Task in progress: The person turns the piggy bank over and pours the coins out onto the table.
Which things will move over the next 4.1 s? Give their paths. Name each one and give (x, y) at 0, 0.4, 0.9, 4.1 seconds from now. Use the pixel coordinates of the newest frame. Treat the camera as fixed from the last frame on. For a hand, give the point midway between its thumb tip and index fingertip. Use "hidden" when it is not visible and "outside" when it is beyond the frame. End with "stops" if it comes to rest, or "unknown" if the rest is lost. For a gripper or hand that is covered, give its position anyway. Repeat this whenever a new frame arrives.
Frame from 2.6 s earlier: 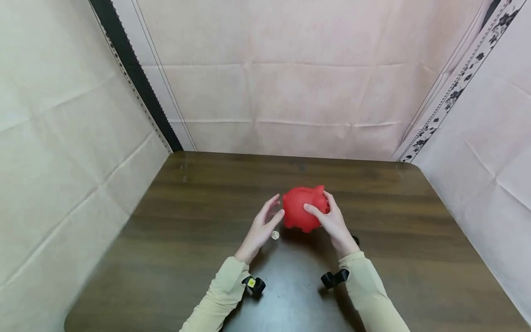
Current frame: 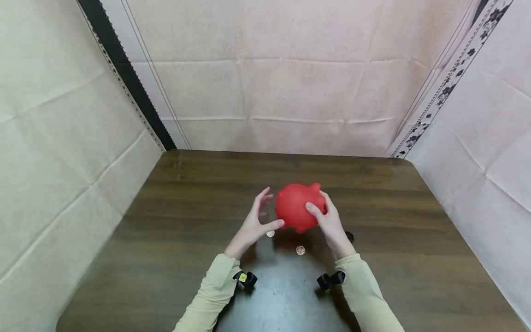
red piggy bank: (300, 207) (297, 206) (293, 212) (290, 202)
left hand: (275, 203) (282, 207) (285, 212) (279, 201)
right hand: (305, 196) (303, 198) (298, 206) (297, 202)

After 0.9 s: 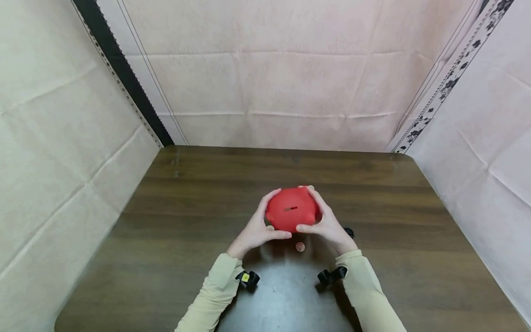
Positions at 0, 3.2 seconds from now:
left hand: (283, 210) (278, 199)

